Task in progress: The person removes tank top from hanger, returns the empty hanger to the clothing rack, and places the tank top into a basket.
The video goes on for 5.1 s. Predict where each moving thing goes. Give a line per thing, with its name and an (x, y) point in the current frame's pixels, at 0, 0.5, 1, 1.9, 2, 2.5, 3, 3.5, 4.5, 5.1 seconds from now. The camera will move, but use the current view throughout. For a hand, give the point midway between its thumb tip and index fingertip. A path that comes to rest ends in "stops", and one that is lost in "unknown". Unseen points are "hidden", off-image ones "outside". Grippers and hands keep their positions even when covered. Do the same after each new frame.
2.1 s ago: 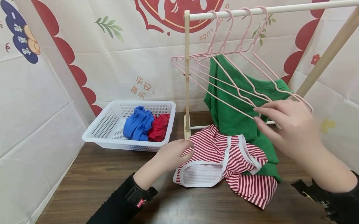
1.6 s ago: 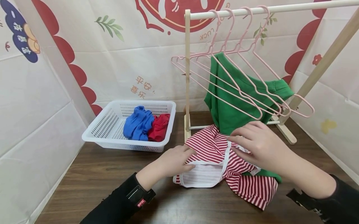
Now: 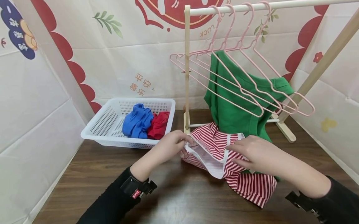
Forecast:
red and white striped tank top: (223, 161) (221, 152) (199, 149) (201, 157) (202, 158) (209, 164) (210, 167) (212, 169) (202, 155) (196, 136)
left hand: (195, 143) (184, 113) (176, 92) (205, 104) (209, 113) (212, 151) (206, 168) (209, 166) (205, 132) (194, 111)
right hand: (235, 155) (239, 139) (235, 137) (232, 136) (232, 136) (229, 137) (226, 142) (223, 151) (228, 149) (228, 144)

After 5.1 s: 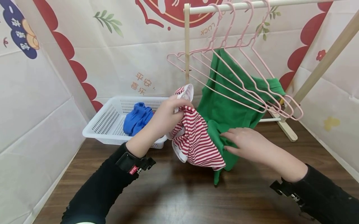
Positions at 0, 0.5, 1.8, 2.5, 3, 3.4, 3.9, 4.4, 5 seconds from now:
red and white striped tank top: (195, 135) (182, 106) (123, 83) (136, 94) (145, 102) (147, 105) (144, 108) (145, 109) (141, 110)
left hand: (194, 110) (172, 81) (109, 57) (140, 82) (152, 95) (158, 104) (163, 118) (162, 123) (161, 118)
right hand: (228, 143) (225, 135) (214, 132) (212, 132) (207, 130) (203, 130) (203, 133) (200, 137) (203, 134)

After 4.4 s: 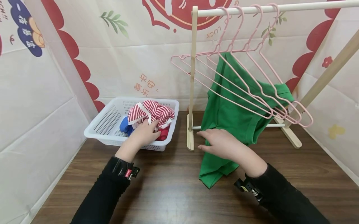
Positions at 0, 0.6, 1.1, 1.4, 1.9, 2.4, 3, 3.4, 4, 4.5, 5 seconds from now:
pink hanger: (263, 57) (263, 57) (263, 57) (263, 57) (263, 57) (263, 57) (263, 57) (263, 57) (262, 58) (265, 55) (271, 55)
left hand: (166, 125) (165, 121) (161, 111) (169, 108) (184, 107) (195, 113) (201, 120) (201, 121) (200, 120) (199, 120) (198, 119)
right hand: (204, 141) (207, 138) (214, 134) (219, 131) (242, 118) (276, 104) (302, 95) (301, 100) (297, 104) (301, 100) (310, 99)

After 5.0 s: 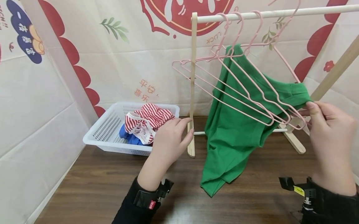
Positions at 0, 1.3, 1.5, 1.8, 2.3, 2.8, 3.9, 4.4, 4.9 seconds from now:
pink hanger: (272, 59) (270, 87) (269, 92) (269, 98) (264, 110) (259, 118) (246, 131) (238, 131) (231, 133)
left hand: (198, 124) (191, 123) (189, 124) (188, 126) (189, 129) (189, 129) (201, 132) (196, 139) (192, 144)
right hand: (313, 104) (312, 125) (313, 127) (315, 130) (316, 137) (314, 142) (303, 151) (297, 152) (290, 152)

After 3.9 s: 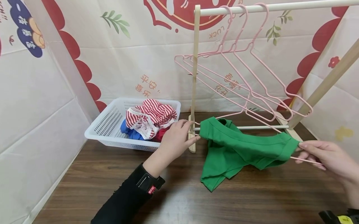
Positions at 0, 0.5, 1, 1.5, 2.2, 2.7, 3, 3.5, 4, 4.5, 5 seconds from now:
pink hanger: (247, 128) (240, 128) (232, 130) (226, 130) (219, 130) (217, 127) (218, 122) (224, 123) (229, 126) (234, 127) (240, 126)
left hand: (202, 129) (197, 135) (193, 140) (188, 138) (182, 142) (178, 141) (175, 136) (175, 132) (179, 133) (184, 135) (180, 129)
right hand: (305, 148) (299, 149) (292, 150) (286, 150) (280, 148) (278, 144) (277, 137) (272, 134) (264, 133) (259, 131) (265, 132)

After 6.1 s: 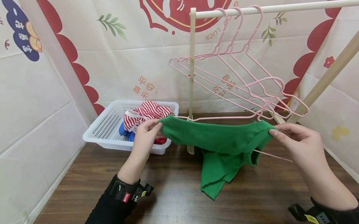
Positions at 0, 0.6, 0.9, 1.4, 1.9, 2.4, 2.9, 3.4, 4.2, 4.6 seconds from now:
green top: (221, 146) (221, 146) (221, 146) (221, 146) (221, 146) (216, 156) (218, 157) (219, 157) (219, 162) (219, 162)
pink hanger: (252, 123) (254, 120) (249, 119) (241, 121) (236, 122) (226, 119) (211, 112) (199, 107) (197, 105) (211, 114)
left hand: (169, 122) (170, 124) (174, 124) (176, 123) (170, 121) (156, 115) (143, 113) (132, 114) (129, 116) (139, 117)
right hand: (277, 131) (280, 128) (274, 127) (263, 127) (259, 127) (259, 130) (268, 132) (276, 133) (280, 133) (274, 135)

